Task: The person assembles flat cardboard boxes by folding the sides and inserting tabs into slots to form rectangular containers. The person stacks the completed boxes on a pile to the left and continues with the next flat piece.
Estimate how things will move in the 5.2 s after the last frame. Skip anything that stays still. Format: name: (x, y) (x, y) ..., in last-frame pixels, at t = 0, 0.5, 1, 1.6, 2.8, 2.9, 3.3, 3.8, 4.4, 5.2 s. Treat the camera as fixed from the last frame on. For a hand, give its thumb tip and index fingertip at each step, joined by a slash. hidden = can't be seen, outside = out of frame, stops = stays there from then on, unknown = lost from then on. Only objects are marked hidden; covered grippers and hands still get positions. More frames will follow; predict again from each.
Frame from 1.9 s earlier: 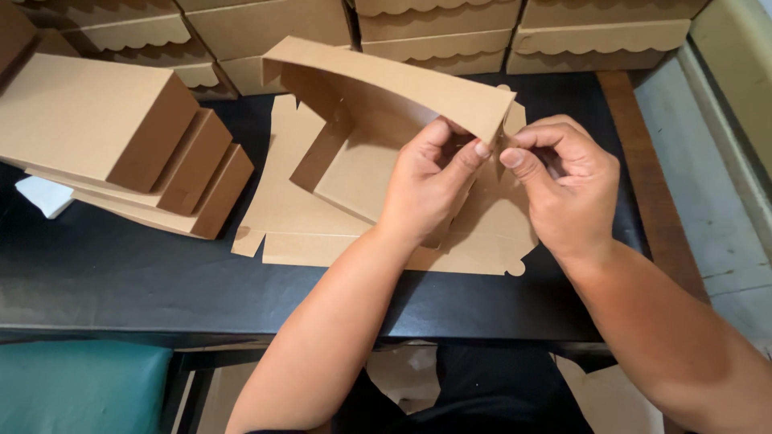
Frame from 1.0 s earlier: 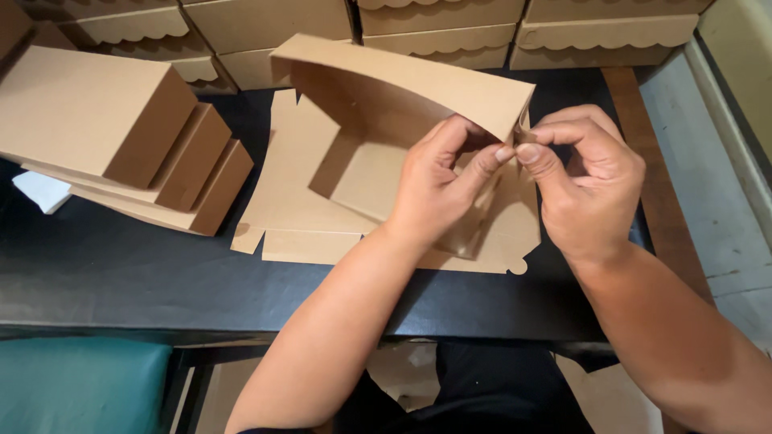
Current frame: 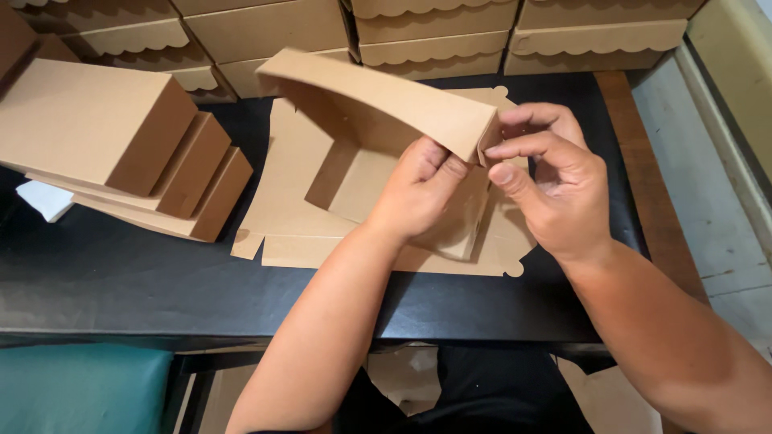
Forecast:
brown cardboard box with hinged lid: (376, 142) (382, 139) (503, 122) (514, 148) (476, 102) (493, 95) (515, 82) (524, 84) (541, 99) (555, 108)
left hand: (468, 154)/(481, 135) (481, 147)/(476, 120) (449, 156)/(434, 122) (451, 147)/(417, 64) (436, 133)/(450, 79) (460, 143)/(491, 101) (471, 163)/(515, 105) (482, 164)/(503, 110) (467, 135)/(461, 114) (474, 142)/(472, 127)
right hand: (490, 174)/(494, 157) (478, 178)/(511, 146) (636, 52)/(636, 46) (653, 55)/(654, 64) (566, 163)/(558, 104) (544, 162)/(538, 111) (588, 118)/(585, 118) (598, 101)/(603, 101) (500, 136)/(514, 132) (486, 141)/(489, 138)

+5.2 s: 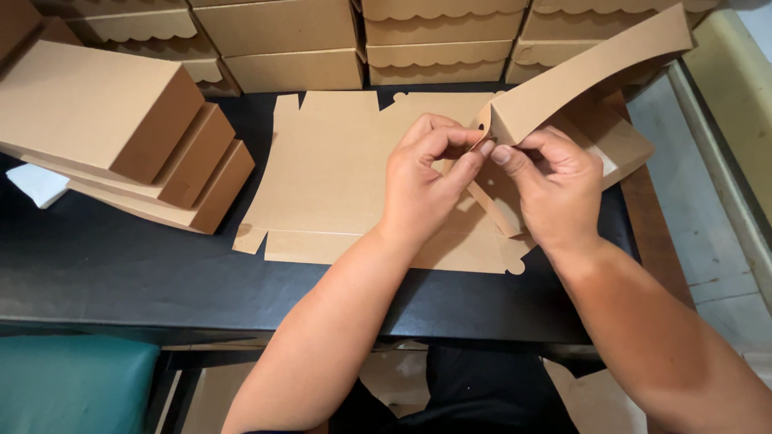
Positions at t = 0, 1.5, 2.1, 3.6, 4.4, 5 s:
brown cardboard box with hinged lid: (567, 121) (564, 124) (567, 127) (578, 140) (584, 142) (589, 151)
left hand: (486, 150)/(485, 135) (488, 146)/(480, 137) (485, 147)/(480, 135) (495, 165)/(485, 153) (512, 176)/(497, 116) (512, 183)/(498, 118)
right hand: (497, 150)/(500, 147) (504, 150)/(512, 148) (506, 149)/(505, 140) (519, 156)/(520, 136) (515, 147)/(514, 122) (512, 151)/(512, 135)

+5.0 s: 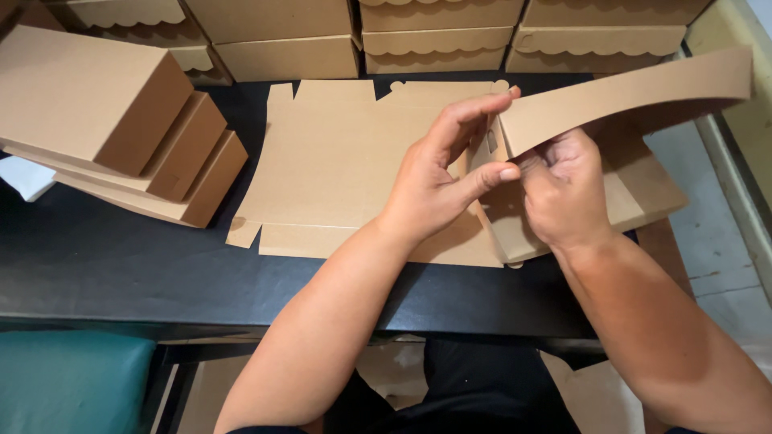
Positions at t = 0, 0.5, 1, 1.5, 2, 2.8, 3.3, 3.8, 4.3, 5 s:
brown cardboard box with hinged lid: (591, 142) (592, 143) (597, 139) (594, 139) (588, 138) (555, 128) (553, 125) (510, 134) (496, 149) (504, 133)
left hand: (512, 175)/(498, 108) (515, 174)/(499, 105) (515, 178)/(501, 104) (513, 174)/(504, 102) (500, 161)/(491, 98) (524, 191)/(512, 102) (524, 188)/(492, 88) (411, 143)/(416, 55) (436, 105)/(424, 95) (422, 117)/(421, 115)
right hand: (512, 143)/(512, 126) (513, 142)/(512, 129) (514, 138)/(511, 122) (512, 144)/(504, 132) (523, 158)/(523, 106) (539, 136)/(543, 131) (525, 146)/(518, 129) (665, 62)/(674, 30) (559, 97)/(589, 82) (620, 68)/(609, 55)

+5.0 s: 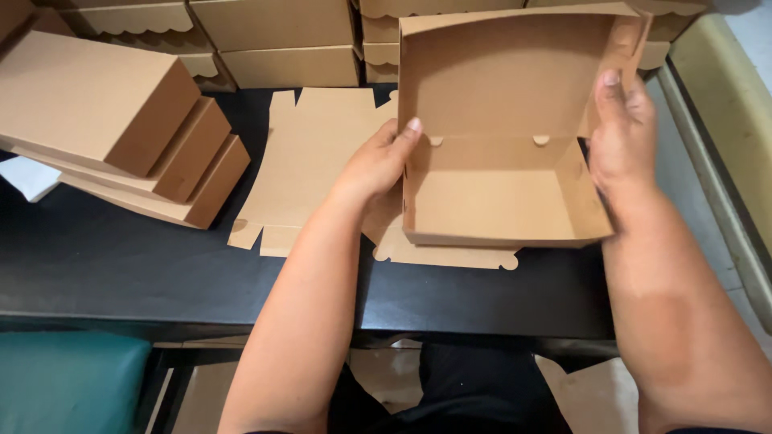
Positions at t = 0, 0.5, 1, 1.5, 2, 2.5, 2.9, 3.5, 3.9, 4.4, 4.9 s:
brown cardboard box with hinged lid: (501, 139) (485, 120) (485, 129) (474, 129) (467, 127) (469, 129) (478, 144) (479, 162) (482, 167) (487, 134) (470, 117)
left hand: (421, 123)/(420, 122) (393, 96)/(411, 106) (407, 102)/(395, 112) (390, 94)/(375, 72) (368, 101)/(366, 72) (375, 138)/(386, 94) (374, 149)/(387, 111) (349, 146)/(358, 108) (395, 133)/(397, 105) (377, 95)/(384, 90) (414, 116)/(401, 81)
right hand: (610, 77)/(599, 65) (587, 85)/(598, 58) (565, 102)/(564, 78) (574, 91)/(565, 72) (568, 122)/(567, 65) (561, 137)/(560, 92) (556, 146)/(547, 107) (552, 150)/(550, 120) (584, 106)/(563, 106) (558, 115)/(551, 105) (520, 158)/(522, 112)

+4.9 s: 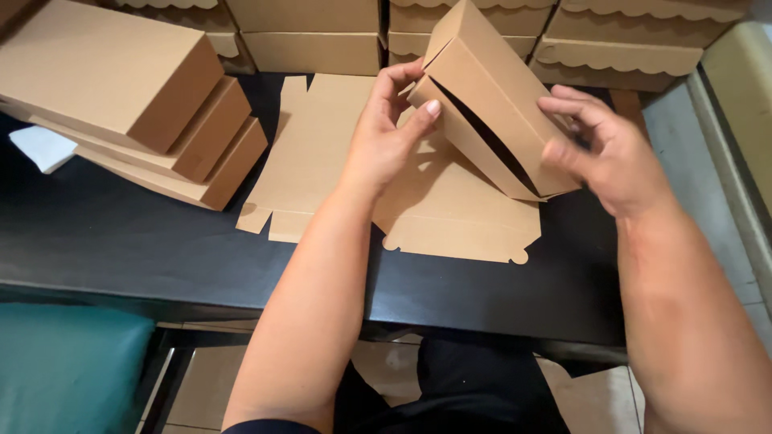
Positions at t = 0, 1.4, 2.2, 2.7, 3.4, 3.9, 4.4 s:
brown cardboard box with hinged lid: (495, 108) (484, 110) (536, 91) (536, 86) (527, 92) (528, 94) (513, 92)
left hand: (437, 105)/(425, 67) (451, 86)/(432, 55) (529, 214)/(520, 81) (524, 190)/(541, 142) (520, 174)/(528, 152) (522, 176)/(529, 151) (499, 145)/(487, 77)
right hand: (544, 154)/(548, 106) (510, 176)/(513, 103) (566, 128)/(583, 83) (559, 122)/(575, 71) (547, 162)/(585, 68) (543, 161)/(583, 66) (527, 151)/(569, 70)

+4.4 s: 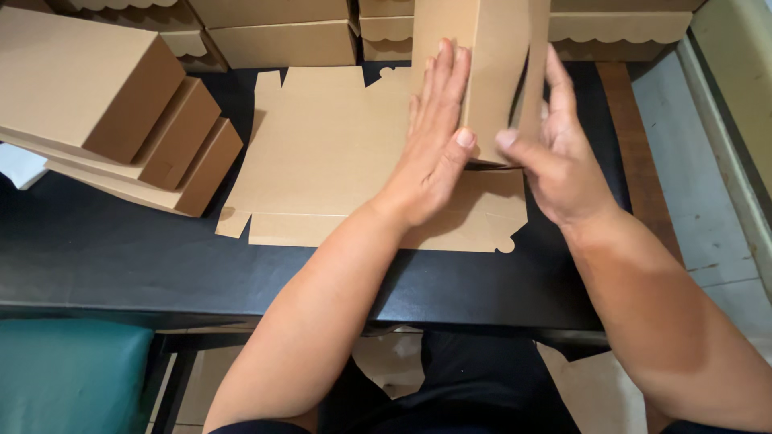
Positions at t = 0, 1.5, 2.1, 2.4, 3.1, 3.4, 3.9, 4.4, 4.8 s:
brown cardboard box with hinged lid: (485, 75) (436, 91) (435, 89) (454, 95) (456, 105) (469, 119) (469, 126) (475, 99) (446, 45)
left hand: (471, 132)/(457, 60) (453, 116)/(366, 39) (443, 98)/(380, 43) (448, 101)/(392, 47) (387, 87)/(352, 66) (381, 78)/(380, 56) (382, 76)/(377, 43) (360, 70)/(362, 54) (409, 87)/(325, 51)
right hand: (503, 135)/(543, 48) (477, 175)/(490, 84) (481, 159)/(488, 87) (494, 137)/(500, 91) (540, 99)/(552, 57) (543, 82)/(521, 74) (579, 61)/(544, 65) (565, 70)/(551, 47) (584, 59)/(534, 38)

